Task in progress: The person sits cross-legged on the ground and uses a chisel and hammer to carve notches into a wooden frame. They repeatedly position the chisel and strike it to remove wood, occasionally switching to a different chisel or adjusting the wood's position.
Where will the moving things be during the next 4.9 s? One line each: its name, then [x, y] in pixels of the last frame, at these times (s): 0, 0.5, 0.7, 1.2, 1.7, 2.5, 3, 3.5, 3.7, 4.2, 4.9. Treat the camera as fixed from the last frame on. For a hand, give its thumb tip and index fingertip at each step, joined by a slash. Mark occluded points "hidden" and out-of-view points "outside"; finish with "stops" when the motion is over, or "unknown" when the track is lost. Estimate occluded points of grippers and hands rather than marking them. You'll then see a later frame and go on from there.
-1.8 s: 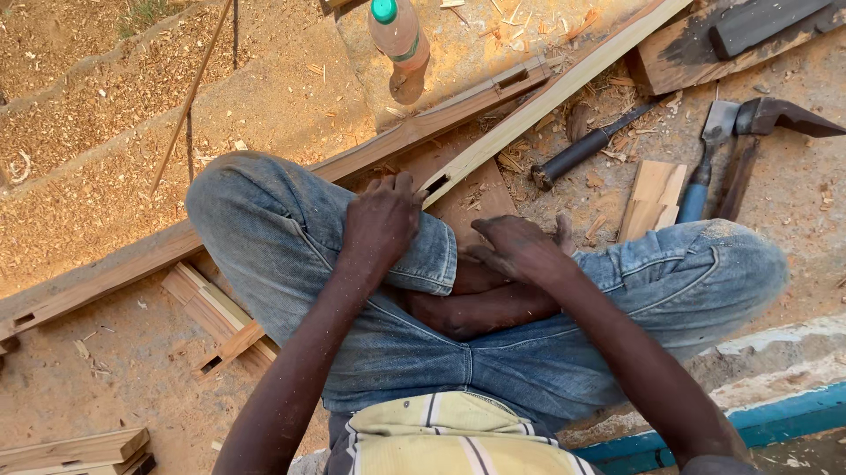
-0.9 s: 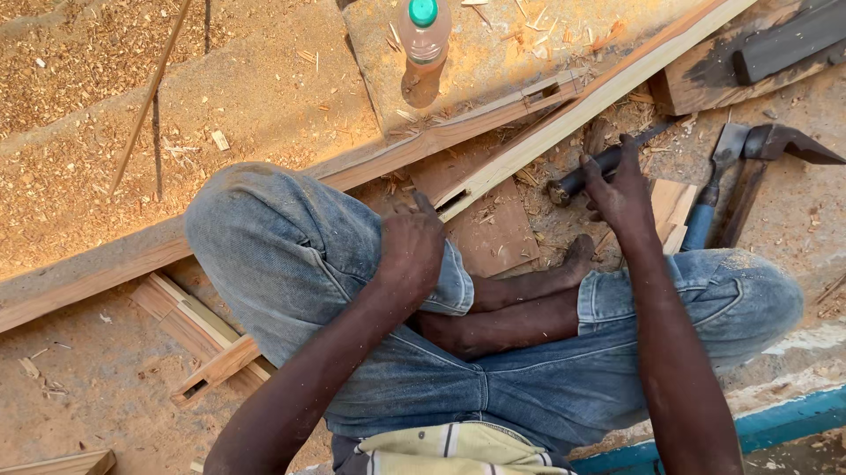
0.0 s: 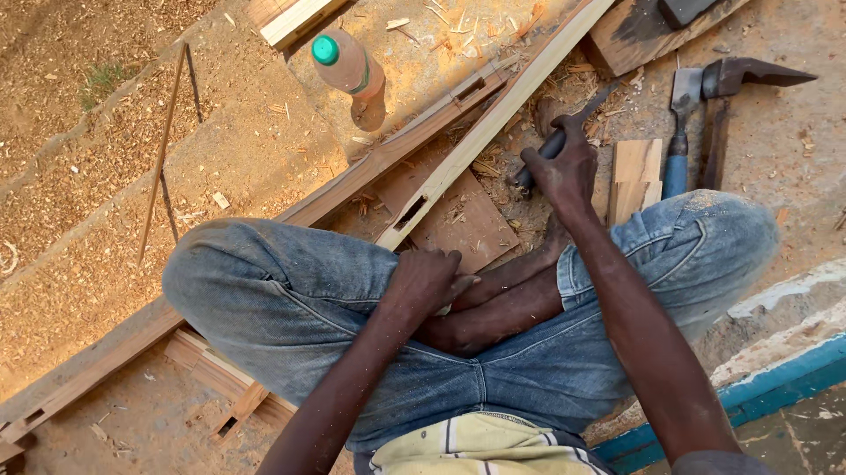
black-handled narrow chisel: [560, 137] [483, 242] [327, 195] [306, 204] [371, 217] [385, 209] [429, 213] [428, 207] [422, 199] [411, 224] [384, 273]
wooden-handled adze hammer: [718, 125] [718, 125] [718, 125] [769, 120] [840, 298] [751, 346] [556, 204] [679, 268] [531, 239] [667, 175] [674, 294]
left hand: [474, 278]/[449, 267] [506, 259]/[501, 219] [343, 176]/[338, 179] [399, 180]/[379, 194] [447, 197]/[404, 169] [469, 196]/[433, 152] [484, 211]/[456, 159] [479, 197]/[452, 152] [483, 190]/[457, 156] [467, 205]/[441, 171] [444, 263]/[436, 221]
right hand: [528, 153]/[555, 125] [518, 218]/[510, 175] [687, 130]/[712, 117] [748, 135]/[758, 142] [741, 172]/[767, 170] [614, 212]/[649, 219] [581, 227]/[600, 215] [673, 211]/[693, 224] [544, 224]/[551, 209] [627, 271]/[665, 250] [632, 288]/[655, 295]

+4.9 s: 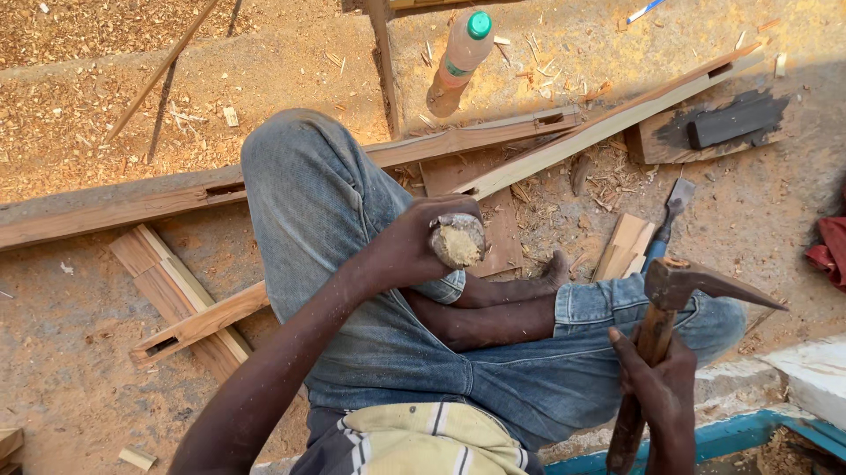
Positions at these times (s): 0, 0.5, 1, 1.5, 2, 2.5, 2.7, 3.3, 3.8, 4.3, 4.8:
black-handled narrow chisel: [456, 235] [467, 245] [499, 147] [429, 176] [447, 187] [456, 212] [468, 213] [520, 283] [512, 288] stops
wooden-handled adze hammer: [652, 343] [656, 375] [649, 379] [652, 374] [648, 373] [642, 376] [639, 376] [651, 371] [678, 427] [679, 438] [656, 431]
left hand: [481, 254]/[490, 214] [497, 227]/[491, 218] [536, 175]/[506, 126] [463, 163]/[441, 175] [488, 194]/[463, 199] [498, 219]/[470, 223] [509, 218]/[488, 217] [544, 330]/[567, 315] [535, 341]/[543, 332] stops
right hand: [611, 332]/[627, 343] [616, 366]/[630, 379] [613, 365]/[628, 380] [613, 365]/[626, 379] [609, 364]/[624, 375] [605, 367]/[618, 376] [602, 369]/[614, 379] [619, 362]/[628, 368] [639, 396]/[650, 405] [628, 398]/[649, 405] [611, 394]/[634, 402]

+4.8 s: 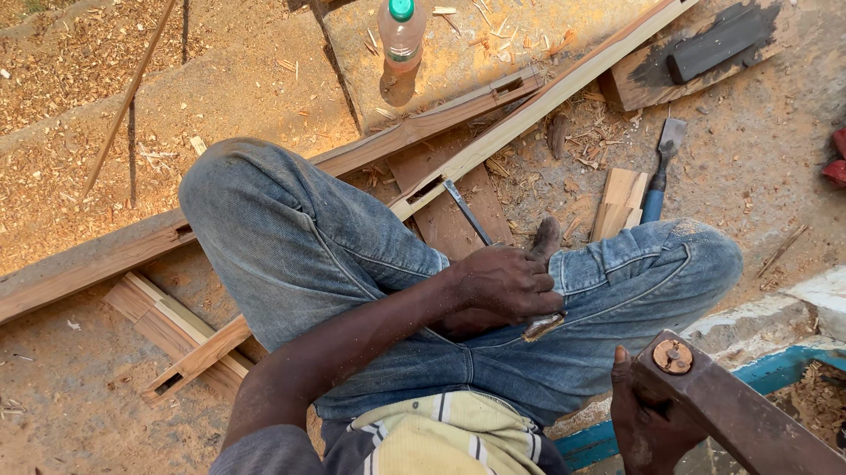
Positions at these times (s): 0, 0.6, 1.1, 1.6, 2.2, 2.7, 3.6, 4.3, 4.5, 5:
black-handled narrow chisel: [502, 261] [500, 254] [498, 253] [497, 245] [499, 240] [505, 242] [507, 237] [486, 210] [495, 214] [414, 101]
wooden-handled adze hammer: [671, 389] [593, 349] [620, 352] [636, 307] [625, 300] [644, 346] [640, 316] [650, 291] [648, 333] [643, 322]
left hand: [535, 313]/[545, 300] [533, 305]/[542, 289] [534, 301]/[539, 290] [535, 299]/[535, 285] [535, 291]/[533, 279] [548, 293]/[545, 280] [550, 288]/[544, 276] [547, 263]/[545, 251] [553, 260]/[544, 251] [414, 47]/[402, 18]
right hand: [621, 358]/[646, 363] [595, 320]/[610, 313] [604, 297]/[609, 308] [601, 282]/[602, 289] [602, 277]/[605, 285] [638, 312]/[637, 312] [616, 280]/[625, 286] [634, 265]/[638, 256] [623, 310]/[648, 295] [608, 307]/[617, 315]

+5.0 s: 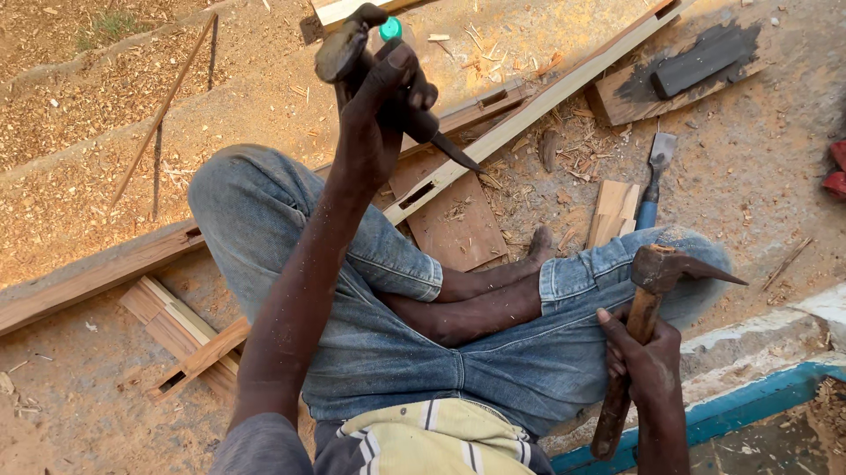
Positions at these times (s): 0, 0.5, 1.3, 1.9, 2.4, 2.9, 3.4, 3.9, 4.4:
black-handled narrow chisel: [397, 108] [408, 157] [445, 148] [391, 192] [391, 193] [386, 196] [425, 179] [434, 154] [464, 138]
wooden-handled adze hammer: [638, 330] [634, 332] [633, 331] [637, 338] [635, 343] [631, 340] [699, 237] [557, 199] [555, 208]
left hand: [394, 59]/[384, 36] [464, 170]/[455, 160] [475, 159]/[456, 153] [438, 180]/[415, 199] [427, 180]/[411, 197] [421, 183]/[408, 194] [458, 174]/[428, 167] [477, 153]/[445, 125] [497, 142]/[485, 134]
right hand: [602, 315]/[612, 323] [598, 317]/[608, 327] [599, 313]/[608, 325] [602, 322]/[610, 333] [600, 327]/[608, 339] [596, 327]/[604, 337] [639, 241]/[680, 191] [559, 217]/[575, 196] unknown

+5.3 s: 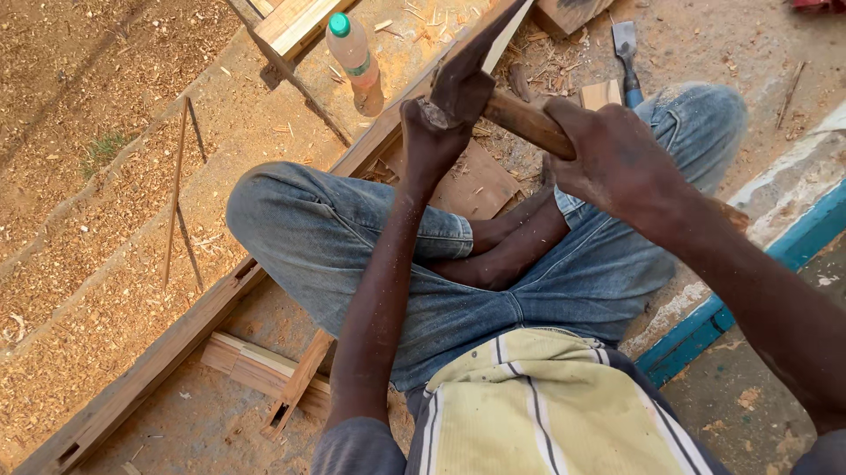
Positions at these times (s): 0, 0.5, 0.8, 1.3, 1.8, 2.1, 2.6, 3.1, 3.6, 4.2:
black-handled narrow chisel: [436, 116] [459, 97] [460, 103] [470, 94] [410, 186] [488, 54] [437, 87] [371, 101] [391, 108] [476, 50]
wooden-handled adze hammer: [542, 129] [581, 111] [605, 100] [650, 126] [691, 150] [688, 182] stops
left hand: [475, 103]/[458, 92] [489, 101]/[461, 89] [490, 110]/[473, 97] [502, 100]/[485, 95] [458, 151]/[432, 160] [509, 58]/[492, 69] [459, 71]/[451, 80] [406, 69]/[394, 84] [432, 85]/[420, 101] [505, 42]/[492, 34]
right hand: [540, 153]/[544, 114] [645, 32]/outside [589, 131]/[605, 110] [666, 94]/[707, 62] [649, 173]/[669, 164] [645, 192]/[663, 192] [643, 183]/[660, 183] [647, 184]/[664, 184] [651, 179]/[668, 183] [650, 177]/[666, 180]

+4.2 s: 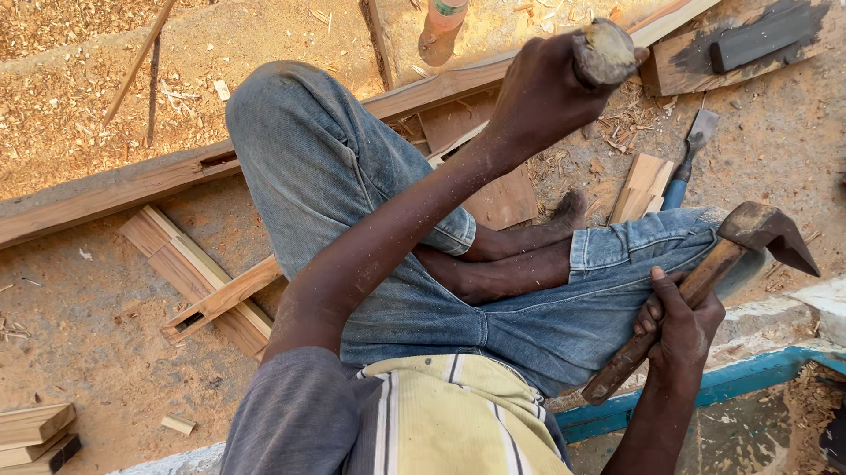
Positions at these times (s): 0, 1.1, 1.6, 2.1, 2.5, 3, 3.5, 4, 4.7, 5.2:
black-handled narrow chisel: [588, 66] hidden hidden [541, 121] [501, 111] [449, 59] [492, 115] [446, 114] [536, 189] [548, 114]
wooden-handled adze hammer: [690, 290] hidden hidden [659, 318] [657, 307] [659, 313] [659, 311] [658, 310] [668, 309] [603, 207]

